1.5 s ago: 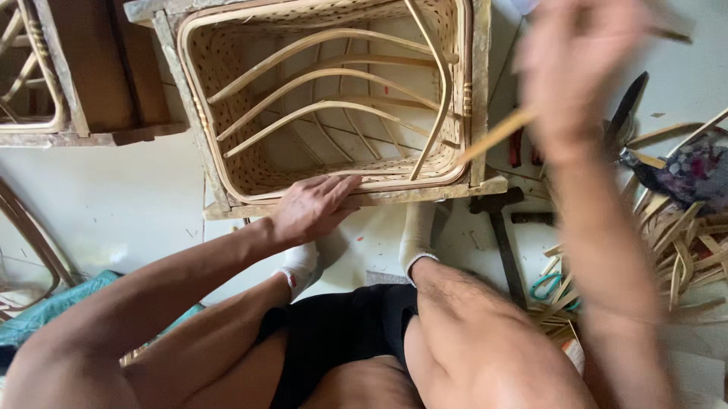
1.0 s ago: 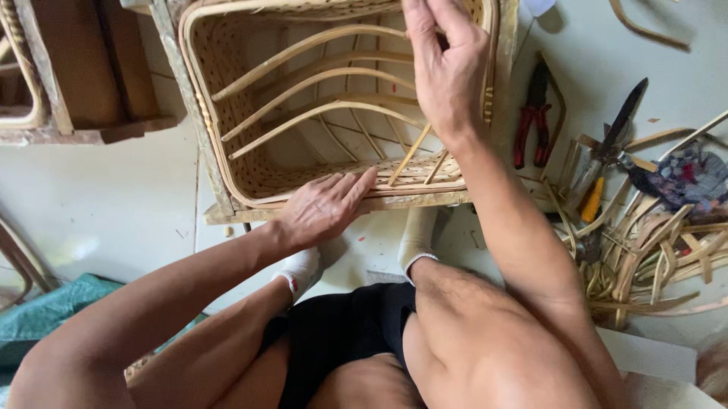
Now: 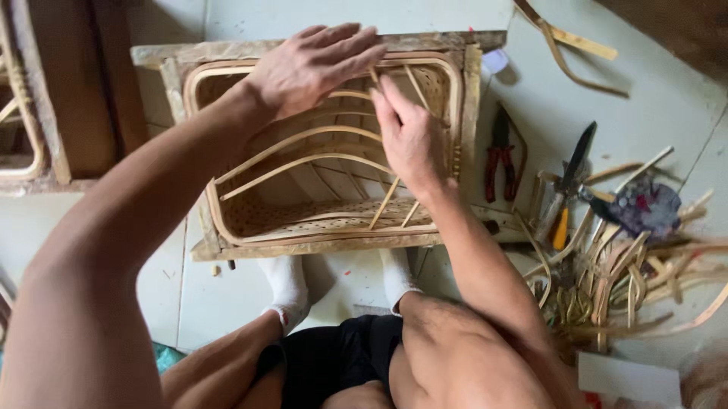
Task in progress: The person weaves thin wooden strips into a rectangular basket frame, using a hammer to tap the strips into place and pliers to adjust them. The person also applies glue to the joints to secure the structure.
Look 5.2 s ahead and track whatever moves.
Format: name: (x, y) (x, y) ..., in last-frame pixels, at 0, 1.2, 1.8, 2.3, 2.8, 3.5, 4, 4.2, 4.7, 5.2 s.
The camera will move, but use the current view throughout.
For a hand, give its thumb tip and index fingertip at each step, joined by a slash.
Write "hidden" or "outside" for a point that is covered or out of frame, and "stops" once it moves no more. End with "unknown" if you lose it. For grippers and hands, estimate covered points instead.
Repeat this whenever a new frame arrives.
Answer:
woven basket in wooden mold frame: (324, 148) (322, 135) (331, 141) (322, 132) (313, 138) (321, 132) (321, 138) (316, 136) (295, 134) (295, 134)
hammer: hidden (517, 250) (366, 65) (423, 45) (511, 95) (439, 249) (314, 74) (253, 48) (177, 190) (515, 230)
bent wooden strip: (395, 184) (384, 145) stops
left hand: (359, 79)/(393, 40) (340, 58)/(314, 11) (331, 52)/(320, 22) (349, 66)/(313, 19) (322, 93)/(296, 18) (292, 236)/(287, 218) (296, 244)/(288, 208) (295, 245)/(287, 216) (182, 250)/(164, 236) (268, 258)/(255, 218)
right hand: (375, 92)/(376, 73) (506, 264)/(508, 261) (397, 82)/(388, 63) (442, 66)/(439, 66) (519, 120)/(510, 132) (461, 265)/(459, 252) (348, 96)/(341, 94) (275, 62)/(272, 50) (198, 205)/(186, 174) (508, 245)/(511, 243)

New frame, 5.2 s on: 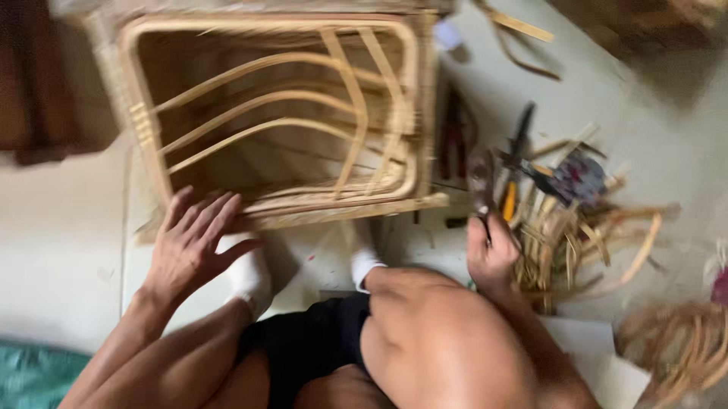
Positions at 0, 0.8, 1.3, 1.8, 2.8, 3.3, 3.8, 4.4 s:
woven basket in wooden mold frame: (279, 114) (291, 112) (282, 103) (287, 101) (278, 104) (285, 94) (275, 101) (303, 101)
hammer: (482, 199) (423, 240) stops
bent wooden strip: (508, 55) (508, 55) (494, 96) (303, 138) (314, 145) (291, 78) stops
bent wooden strip: hidden hidden hidden hidden hidden hidden (453, 103) (250, 142)
left hand: (244, 241)/(231, 197) (269, 236)/(273, 198) (281, 225)/(274, 197) (277, 223)/(275, 193) (261, 40)/(283, 11) (239, 139)/(256, 104) (251, 224)/(243, 193) (245, 231)/(238, 189)
right hand: (476, 216)/(479, 215) (487, 104)/(488, 97) (557, 1)/(546, 6) (298, 36)/(296, 2) (286, 55)/(282, 36) (445, 86)/(450, 66) (478, 20)/(468, 23) (247, 43)/(243, 12)

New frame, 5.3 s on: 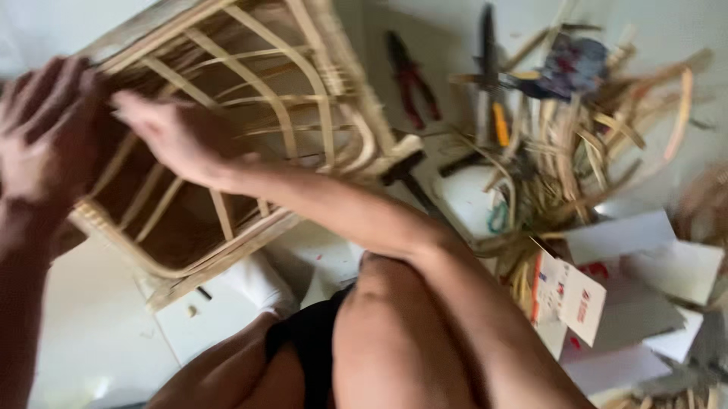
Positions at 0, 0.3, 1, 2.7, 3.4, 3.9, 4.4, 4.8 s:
woven basket in wooden mold frame: (233, 131) (203, 119) (209, 111) hidden (205, 116) (202, 116) (196, 116) (180, 121)
hammer: (415, 187) (415, 187) (415, 187) (415, 187) (415, 187) (423, 175) (339, 175) (397, 136)
bent wooden strip: (216, 199) (186, 126) stops
bent wooden strip: hidden hidden (502, 98) (216, 159) (163, 154) stops
left hand: (88, 103)/(95, 75) (105, 221)/(80, 194) (236, 248)/(214, 225) unknown
right hand: (136, 116)/(113, 92) (307, 116)/(293, 90) (509, 80)/(504, 67) (118, 99)/(110, 79) (400, 209)/(423, 188) (420, 198)/(424, 193) (371, 194)/(363, 170) (410, 157)/(412, 156)

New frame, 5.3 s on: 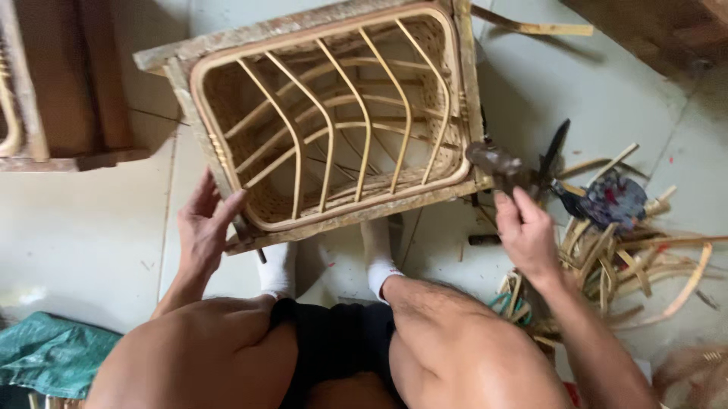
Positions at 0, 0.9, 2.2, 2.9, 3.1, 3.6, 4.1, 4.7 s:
woven basket in wooden mold frame: (330, 119) (354, 128) (331, 78) (318, 75) (326, 74) (324, 77) (328, 83) (329, 96)
hammer: (500, 180) (258, 46) (495, 0) (342, 91) (176, 51) (177, 121) (190, 145) (292, 245)
left hand: (240, 198)/(217, 162) (250, 201)/(224, 166) (250, 121)/(215, 97) (242, 177)/(226, 139) (285, 229)/(242, 170) (279, 223)/(239, 166) (280, 237)/(254, 176) (272, 257)/(272, 202)
right hand: (502, 196)/(500, 206) (308, 69)/(297, 44) (499, 29)/(506, 43) (384, 112)/(388, 112) (225, 69)/(217, 53) (226, 130)/(210, 96) (231, 157)/(218, 129) (335, 247)/(311, 215)

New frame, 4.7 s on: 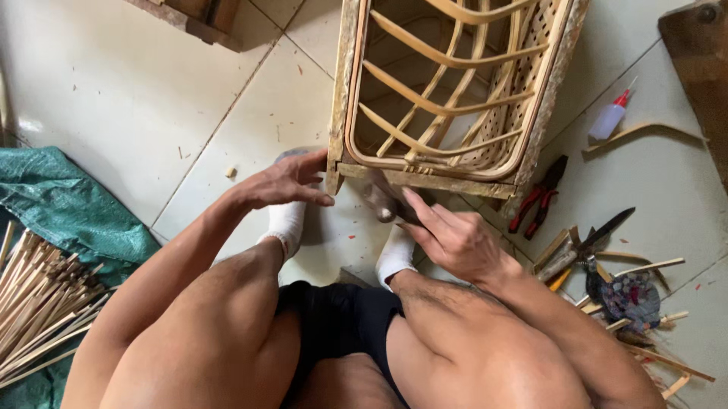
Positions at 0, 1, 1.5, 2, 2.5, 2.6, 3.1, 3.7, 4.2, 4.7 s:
woven basket in wooden mold frame: (455, 85) (474, 107) (462, 107) (442, 89) (447, 78) (451, 74) (459, 79) (458, 81) (459, 74) (462, 61)
hammer: (392, 204) (519, 277) (489, 262) stops
red-handled pliers: (539, 199) (539, 199) (539, 199) (556, 216) (447, 83) (426, 63) (419, 75) (417, 68) (598, 152) (574, 140)
left hand: (328, 206)/(345, 155) (393, 203)/(408, 176) (385, 206)/(393, 181) (331, 81)/(324, 53) (357, 70)/(350, 36) (357, 70)/(348, 35) (364, 65)/(351, 33) (365, 70)/(353, 32) (318, 35)/(312, 18) outside
right hand: (406, 226)/(406, 185) (506, 284)/(512, 278) (500, 255)/(515, 253) (541, 219)/(545, 220) (480, 119)/(483, 122) (456, 99)/(458, 95) (454, 105)/(450, 100) (454, 97)/(463, 99) (573, 194)/(565, 169) (560, 174)/(538, 147)

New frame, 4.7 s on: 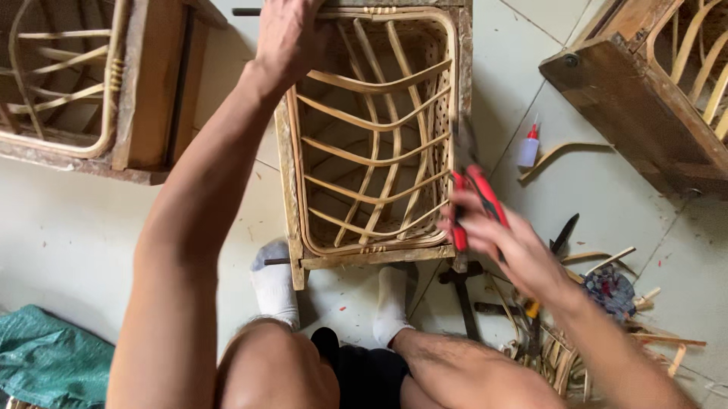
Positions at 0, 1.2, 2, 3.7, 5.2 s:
woven basket in wooden mold frame: (375, 131) (375, 151) (379, 152) (381, 156) (371, 165)
red-handled pliers: (471, 187) (364, 63) (372, 55) (389, 73) (547, 219)
left hand: (321, 29)/(323, 0) (324, 68)/(335, 32) (328, 68)/(337, 35) (313, 57)/(328, 33) (304, 180)/(288, 140)
right hand: (470, 218)/(451, 194) (398, 93)/(391, 96) (405, 99)/(395, 89) (395, 107)/(403, 114) (518, 229)/(526, 245)

